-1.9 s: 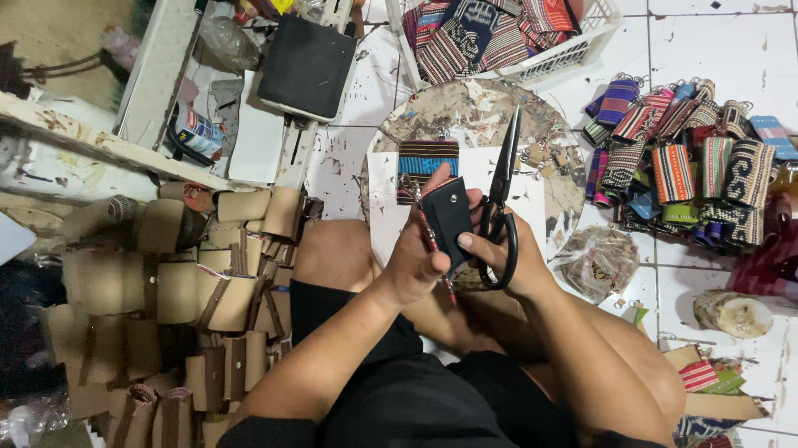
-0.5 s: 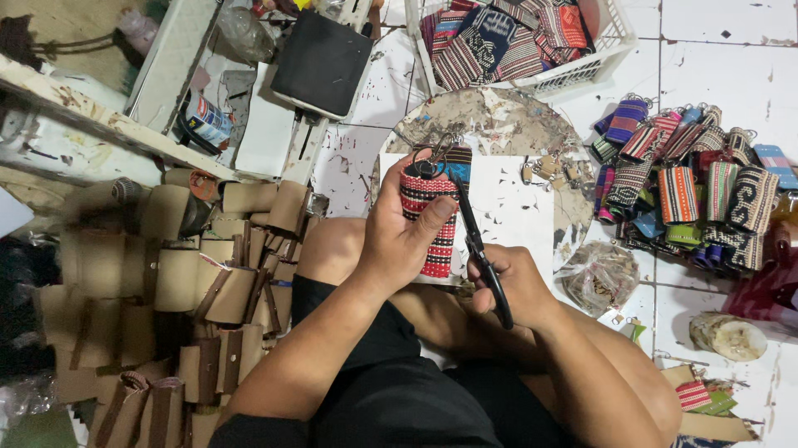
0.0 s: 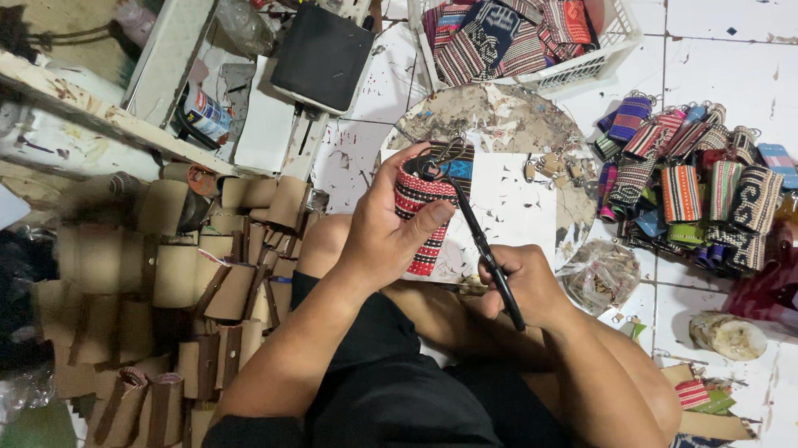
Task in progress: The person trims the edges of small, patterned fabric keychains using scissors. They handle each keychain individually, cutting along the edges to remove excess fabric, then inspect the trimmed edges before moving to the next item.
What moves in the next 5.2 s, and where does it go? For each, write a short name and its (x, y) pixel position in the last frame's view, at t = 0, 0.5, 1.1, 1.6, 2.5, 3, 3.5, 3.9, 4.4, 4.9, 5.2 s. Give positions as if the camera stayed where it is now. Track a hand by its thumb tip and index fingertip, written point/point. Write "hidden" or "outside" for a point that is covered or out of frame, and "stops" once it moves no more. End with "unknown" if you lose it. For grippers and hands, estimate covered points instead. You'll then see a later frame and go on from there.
red striped fabric key wallet: (424, 220) (414, 217) (426, 217) (480, 270) (436, 227) (436, 226) (431, 225) (418, 226) (414, 234) (467, 227) (454, 230)
black scissors: (483, 246) (494, 258) (553, 202) (546, 206) (545, 209) (497, 236) (502, 239) (499, 244) (516, 234) (551, 221) (512, 230)
left hand: (445, 208)/(422, 149) (439, 221)/(420, 152) (420, 244)/(446, 164) (477, 305)/(509, 215) (424, 217)/(423, 204) (430, 216)/(430, 206) (416, 218)/(419, 208) (403, 215)/(406, 211) (404, 227)/(406, 216) (465, 226)/(408, 168) (477, 235)/(432, 161)
right hand: (484, 312)/(495, 285) (497, 320)/(510, 290) (549, 245)/(516, 243) (485, 250)/(491, 243) (497, 233)/(494, 242) (468, 266)/(474, 265) (474, 255)/(487, 272) (483, 269)/(501, 276) (500, 261)/(516, 270) (474, 248)/(490, 233) (488, 256)/(484, 267)

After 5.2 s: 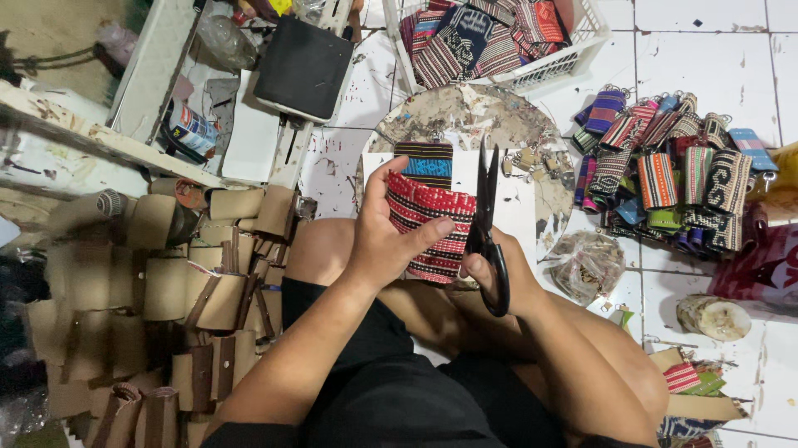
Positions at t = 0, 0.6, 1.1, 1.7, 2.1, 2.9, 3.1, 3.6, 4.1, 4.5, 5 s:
red striped fabric key wallet: (431, 228) (427, 226) (424, 224) (411, 219) (367, 221) (440, 286) (460, 263) (449, 206) (435, 216) (395, 200) (396, 211)
black scissors: (484, 224) (476, 235) (475, 235) (478, 239) (539, 199) (530, 197) (530, 197) (530, 197) (530, 197) (528, 201) (514, 202)
left hand: (452, 230)/(408, 163) (449, 234)/(404, 166) (441, 226)/(402, 159) (431, 227)/(389, 148) (337, 177)/(420, 157) (428, 230)/(498, 259) (428, 226)/(452, 230) (397, 194)/(385, 170) (413, 227)/(409, 199) (376, 207)/(369, 182) (375, 217)/(375, 199)
right hand: (465, 251)/(464, 263) (461, 285)/(440, 233) (472, 287)/(460, 260) (473, 294)/(461, 250) (518, 222)/(566, 224) (462, 259)/(456, 243) (487, 241)/(486, 232) (499, 243)/(483, 235) (482, 236)/(498, 218) (537, 234)/(555, 218) (488, 223)/(496, 215)

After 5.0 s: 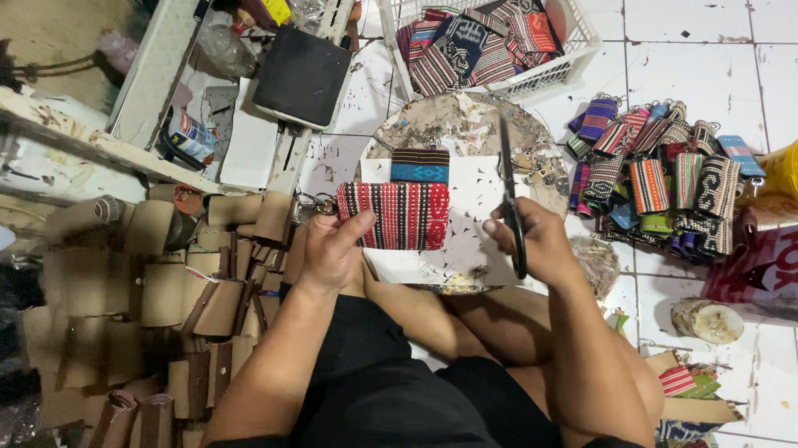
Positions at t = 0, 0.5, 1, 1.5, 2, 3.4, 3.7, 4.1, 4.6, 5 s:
red striped fabric key wallet: (394, 215) (413, 228) (413, 226) (407, 223) (400, 226) (427, 220) (430, 222) (440, 231) (434, 229) (441, 231)
black scissors: (510, 205) (478, 236) (479, 238) (482, 238) (485, 249) (525, 198) stops
left hand: (373, 221)/(373, 203) (389, 228)/(390, 209) (389, 227)/(391, 211) (384, 221)/(388, 210) (370, 218)/(375, 209) (442, 253)/(416, 173) (425, 258)/(421, 176) (420, 225)/(426, 190) (405, 211)/(419, 186) (416, 216)/(430, 191)
right hand: (484, 226)/(492, 218) (486, 289)/(459, 246) (489, 295)/(462, 256) (488, 304)/(472, 253) (495, 313)/(485, 265) (450, 267)/(442, 251) (467, 261)/(467, 246) (468, 252)/(479, 239) (460, 266)/(480, 245) (475, 257)/(497, 240)

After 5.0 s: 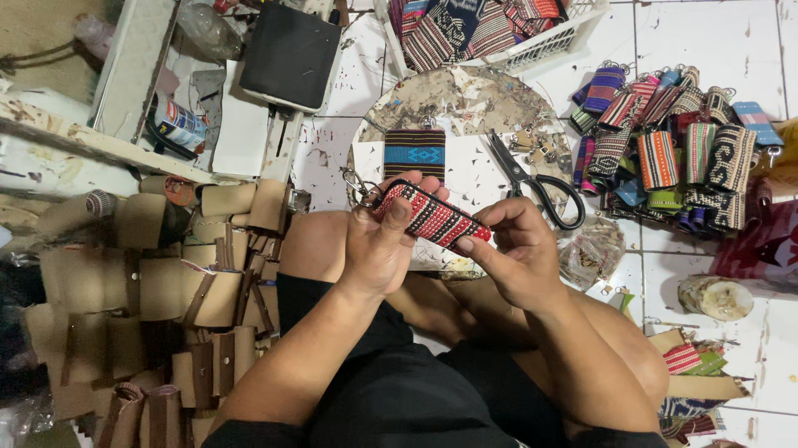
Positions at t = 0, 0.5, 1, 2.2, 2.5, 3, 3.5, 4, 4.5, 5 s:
red striped fabric key wallet: (433, 217) (438, 226) (440, 228) (449, 255) (451, 241) (435, 221) (401, 218) (413, 220) (425, 214) (433, 211)
left hand: (404, 203)/(419, 175) (408, 209)/(425, 183) (413, 233)/(420, 192) (417, 271)/(423, 231) (424, 242)/(424, 215) (425, 203)/(415, 189) (356, 171)/(399, 149) (355, 187)/(429, 157) (380, 195)/(425, 155) (434, 222)/(431, 166)
right hand: (469, 242)/(492, 223) (475, 249)/(492, 226) (474, 256)/(498, 229) (491, 278)/(520, 284) (491, 257)/(528, 250) (466, 238)/(497, 218) (428, 267)/(440, 230) (419, 270)/(435, 225) (422, 273)/(431, 211) (437, 275)/(436, 219)

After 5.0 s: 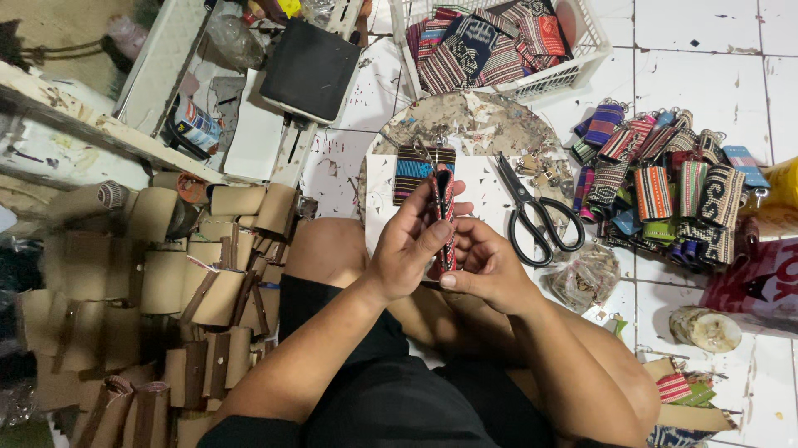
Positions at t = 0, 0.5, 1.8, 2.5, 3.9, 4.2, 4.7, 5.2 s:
red striped fabric key wallet: (444, 220) (439, 221) (435, 213) (439, 214) (450, 232) (450, 234) (454, 232) (464, 228)
left hand: (446, 229)/(445, 177) (443, 230)/(437, 179) (425, 228)/(412, 173) (440, 230)/(427, 174) (456, 238)/(442, 196) (453, 232)/(443, 192) (452, 232)/(447, 192) (432, 227)/(444, 222)
right hand: (443, 282)/(445, 229) (440, 280)/(434, 229) (463, 262)/(484, 214) (455, 260)/(471, 218) (446, 264)/(463, 191) (448, 262)/(461, 193) (466, 237)/(469, 189) (488, 222)/(481, 202)

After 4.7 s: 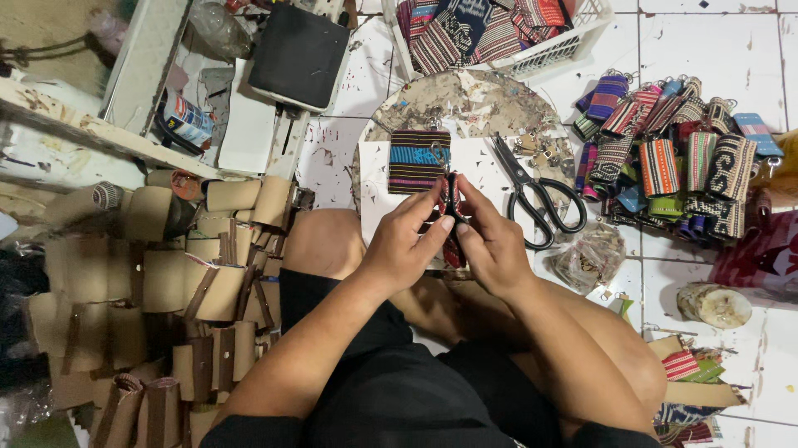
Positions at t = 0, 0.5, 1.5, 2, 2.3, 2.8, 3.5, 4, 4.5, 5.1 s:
red striped fabric key wallet: (451, 219) (463, 213) (453, 214) (469, 220) (472, 224) (473, 223) (466, 263) (463, 267) (461, 259) (458, 255)
left hand: (449, 219)/(443, 178) (430, 214)/(442, 208) (395, 201)/(422, 165) (434, 242)/(410, 235) (437, 236)/(411, 235) (435, 232)/(410, 235) (430, 283)/(430, 267) (425, 288)/(435, 285) (426, 282)/(430, 267) (422, 278)/(427, 260)
right hand: (464, 223)/(465, 173) (488, 206)/(480, 185) (494, 222)/(505, 217) (506, 232)/(529, 232) (509, 234)/(535, 232) (511, 226)/(533, 228) (508, 269)/(508, 249) (500, 268)/(500, 247) (501, 259)/(499, 246) (498, 261)/(496, 241)

